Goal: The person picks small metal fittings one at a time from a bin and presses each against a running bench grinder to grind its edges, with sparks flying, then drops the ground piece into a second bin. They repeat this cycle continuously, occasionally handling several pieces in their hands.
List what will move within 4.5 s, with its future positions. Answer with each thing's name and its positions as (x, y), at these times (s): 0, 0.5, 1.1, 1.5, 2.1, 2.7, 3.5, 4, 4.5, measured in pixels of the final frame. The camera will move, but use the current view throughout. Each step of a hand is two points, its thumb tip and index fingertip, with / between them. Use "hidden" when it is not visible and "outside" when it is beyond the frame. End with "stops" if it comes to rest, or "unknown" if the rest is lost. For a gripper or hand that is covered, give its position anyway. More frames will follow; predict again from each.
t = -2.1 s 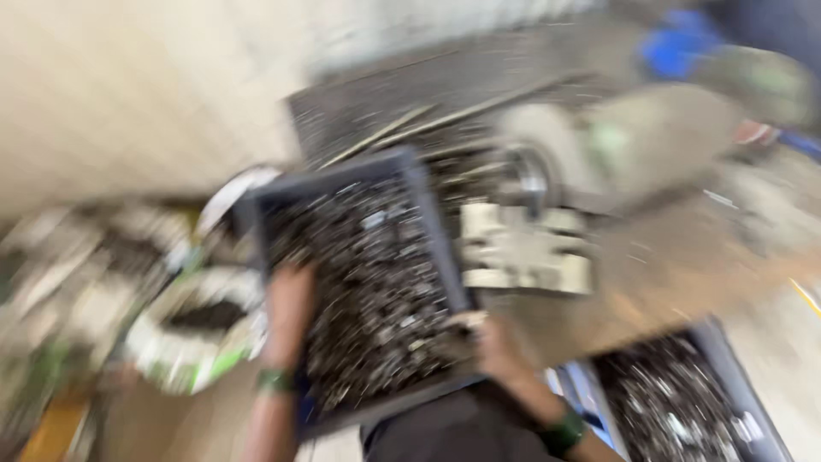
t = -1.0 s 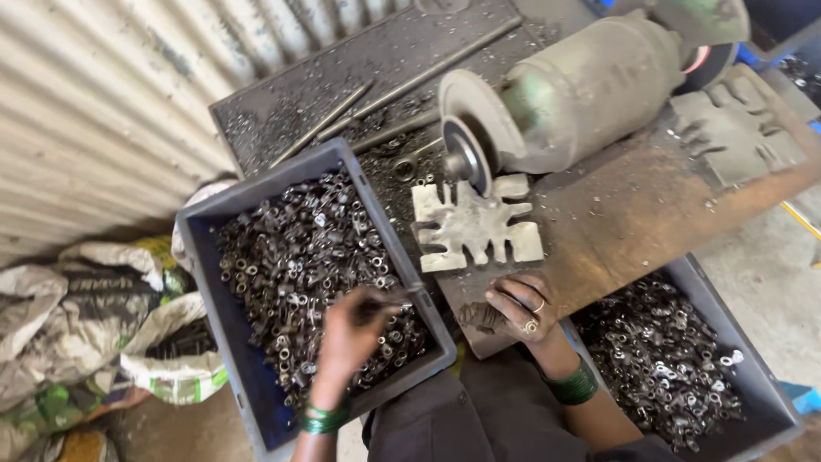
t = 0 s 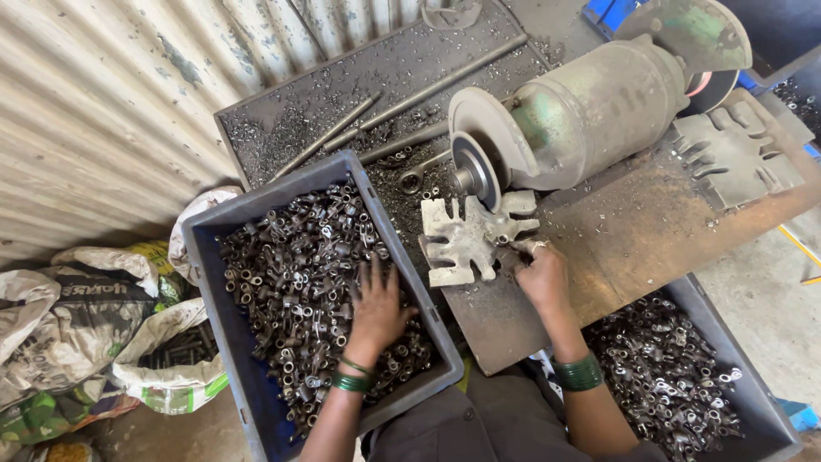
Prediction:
small metal fitting: (503, 240) (507, 220) (506, 217) (503, 219) (500, 228) (518, 227) hidden hidden hidden
small metal fitting: hidden hidden hidden hidden hidden (370, 284) (419, 335) (550, 254) (533, 240)
small dark rag: (511, 258) (515, 239) (515, 232) (511, 234) (504, 248) (518, 247) (436, 359) (546, 266) (536, 262)
left hand: (412, 306)/(393, 258) (387, 299)/(395, 283) (385, 306)/(397, 287) (398, 310)/(398, 290) (398, 305)/(397, 292) (375, 286)/(371, 272) (404, 323)/(406, 309) (435, 298)/(426, 263) (446, 292)/(439, 266)
right hand: (512, 257)/(517, 242) (519, 238)/(522, 225) (516, 227)/(523, 216) (511, 229)/(518, 220) (505, 243)/(511, 235) (518, 243)/(524, 234) (424, 359)/(434, 321) (545, 260)/(542, 237) (537, 256)/(538, 236)

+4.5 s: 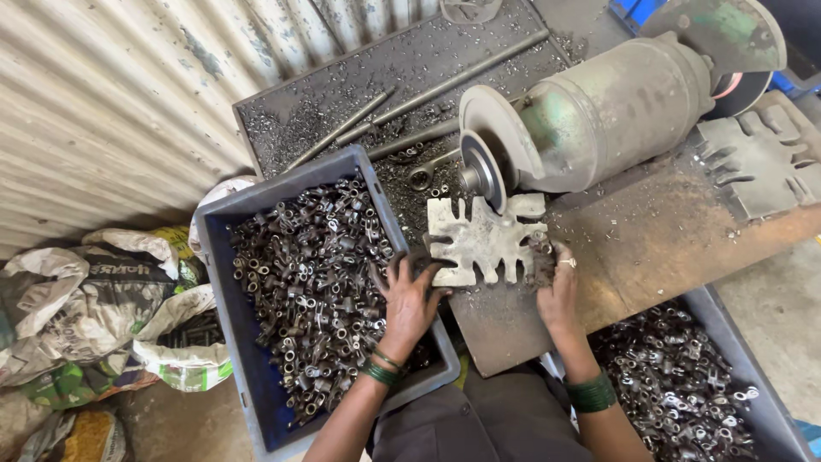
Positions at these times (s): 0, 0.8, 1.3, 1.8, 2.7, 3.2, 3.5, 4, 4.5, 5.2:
small metal fitting: (540, 244) (534, 247) (512, 237) (511, 220) (508, 217) (519, 227) hidden hidden hidden hidden
small metal fitting: hidden hidden hidden hidden hidden hidden hidden (435, 313) (540, 221) (515, 223)
handful of metal fittings: hidden hidden (351, 255) (371, 300) (391, 311) (396, 308) (396, 314) (408, 306) stops
small dark rag: (541, 266) (542, 271) (517, 256) (521, 237) (517, 234) (521, 254) (655, 332) (448, 329) (539, 233) (522, 240)
left hand: (447, 292)/(441, 265) (384, 252)/(359, 216) (368, 242)/(353, 230) (353, 277)/(364, 275) (379, 296)/(382, 283) (383, 290)/(392, 274) (383, 289)/(396, 294) (427, 301)/(428, 302) (398, 293)/(409, 295) (400, 297)/(407, 286)
right hand: (543, 260)/(545, 240) (541, 267)/(546, 252) (525, 261)/(526, 242) (526, 238)/(529, 220) (527, 234)/(526, 214) (525, 247)/(526, 235) (625, 315)/(637, 307) (450, 323)/(446, 295) (551, 227)/(556, 213) (532, 241)/(527, 220)

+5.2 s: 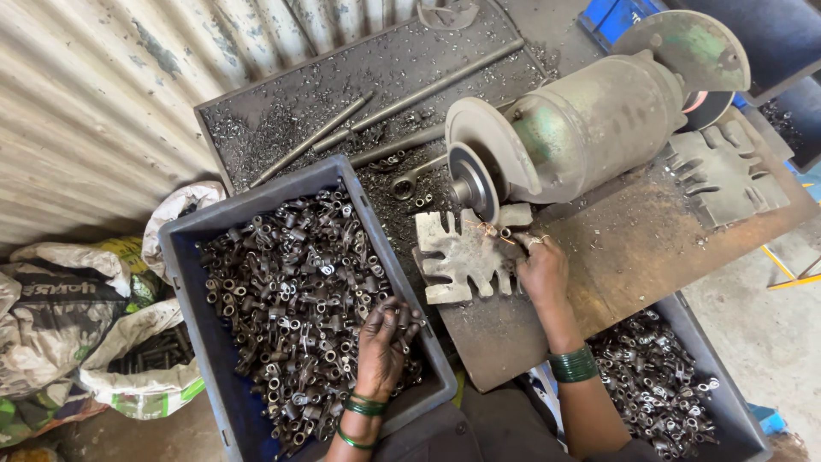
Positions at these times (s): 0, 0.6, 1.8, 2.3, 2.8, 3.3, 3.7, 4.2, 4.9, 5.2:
small metal fitting: hidden hidden (474, 319) (501, 233) (503, 237) (498, 228) (497, 228) hidden hidden hidden
small metal fitting: hidden hidden hidden hidden hidden hidden hidden (366, 272) (507, 261) (502, 236)
handful of metal fittings: (402, 323) (396, 321) (446, 315) hidden hidden hidden hidden hidden hidden hidden
small dark rag: (511, 250) (510, 243) (488, 343) (509, 252) (511, 256) (509, 242) (508, 243) (569, 296) (508, 278) (508, 254)
left hand: (391, 313)/(397, 301) (388, 314)/(390, 300) (475, 316)/(465, 301) (385, 295)/(367, 259) (385, 293)/(367, 270) (375, 292)/(365, 283) (372, 301)/(372, 275) (375, 279)/(383, 272) (422, 291)/(419, 273) (385, 293)/(384, 277)
right hand: (520, 251)/(515, 231) (513, 241)/(516, 225) (501, 341)/(496, 305) (512, 248)/(515, 234) (516, 251)/(517, 233) (517, 241)/(513, 224) (509, 242)/(513, 227) (568, 280)/(571, 268) (504, 277)/(495, 257) (512, 253)/(513, 237)

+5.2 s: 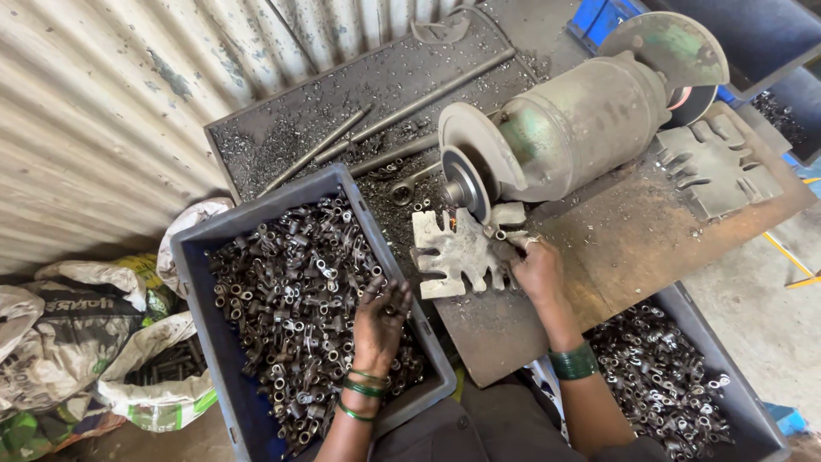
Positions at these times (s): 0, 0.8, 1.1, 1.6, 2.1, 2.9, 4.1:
small metal fitting: (389, 302) (386, 296) (382, 291) (419, 302) (523, 246) (522, 243) (500, 226)
small dark rag: (504, 252) (502, 242) (501, 257) (512, 260) (522, 263) (525, 265) (507, 242)
left hand: (385, 294)/(384, 278) (392, 294)/(386, 273) (388, 292)/(384, 274) (430, 297)/(426, 294) (448, 308)/(430, 268) (445, 301)/(435, 276) (360, 285)/(329, 258)
right hand: (508, 250)/(508, 235) (512, 240)/(506, 222) (495, 248)/(508, 237) (574, 320)/(588, 301) (536, 264)/(526, 232) (532, 266)/(534, 237) (515, 241)/(509, 221)

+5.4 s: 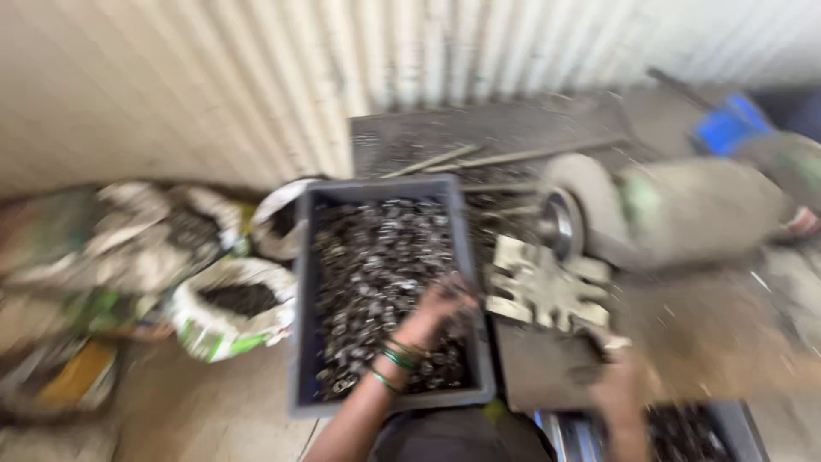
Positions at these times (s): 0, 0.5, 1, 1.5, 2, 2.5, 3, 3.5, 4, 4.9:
small metal fitting: (454, 290) (424, 300) (396, 309) (494, 295) (579, 280) (572, 269) (571, 266) (575, 278) hidden hidden
small metal fitting: hidden hidden hidden hidden hidden hidden hidden hidden (431, 311) (558, 285)
small dark rag: (588, 359) (561, 341) (538, 324) (517, 310) (582, 299) (579, 286) (579, 283) (573, 302) (643, 400) (568, 306)
left hand: (470, 299)/(473, 294) (432, 291)/(432, 278) (413, 290)/(408, 280) (480, 298)/(475, 294) (451, 320)/(443, 272) (436, 310)/(427, 278) (437, 312)/(424, 284) (433, 315)/(421, 291) (442, 319)/(432, 301) (418, 238)/(401, 226)
right hand: (608, 362)/(592, 318) (431, 287)/(399, 270) (404, 293)/(375, 283) (517, 301)/(503, 281) (591, 298)/(594, 284) (586, 287)/(588, 272) (585, 282)/(587, 272) (574, 300)/(579, 288) (629, 386)/(637, 379) (570, 304)/(573, 287)

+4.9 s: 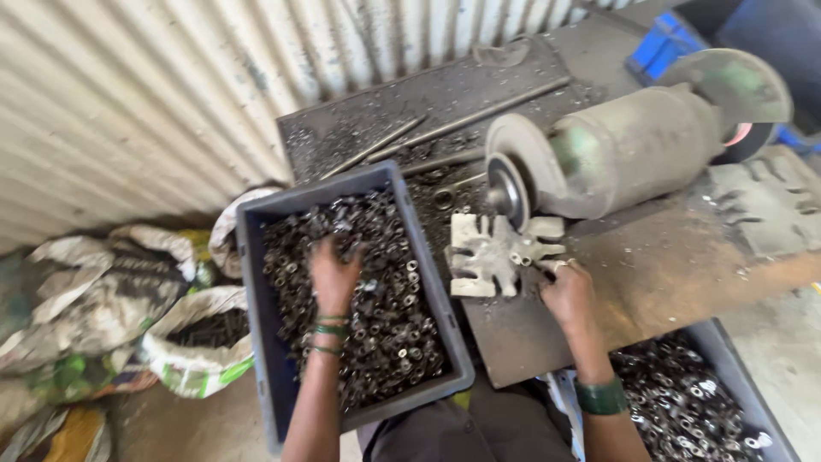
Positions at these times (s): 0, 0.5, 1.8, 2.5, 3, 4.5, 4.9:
small metal fitting: (521, 259) (528, 242) hidden hidden hidden hidden hidden
small metal fitting: hidden hidden (337, 320) (438, 384) hidden (536, 298) (531, 260)
small metal fitting: hidden hidden hidden hidden (355, 367) (385, 353) (379, 353)
small dark rag: (534, 278) (536, 258) hidden (460, 406) hidden (550, 323) (538, 282)
left hand: (368, 245)/(349, 237) (348, 247)/(330, 238) (369, 326)/(355, 306) (431, 390)/(443, 355) (376, 363)/(367, 354) (400, 353)/(389, 340) (404, 348)/(392, 342)
right hand: (536, 276)/(535, 259) (546, 263)/(546, 242) (639, 346)/(647, 324) (455, 403)/(450, 370) (641, 450)/outside (553, 315)/(552, 305) (559, 289)/(549, 263)

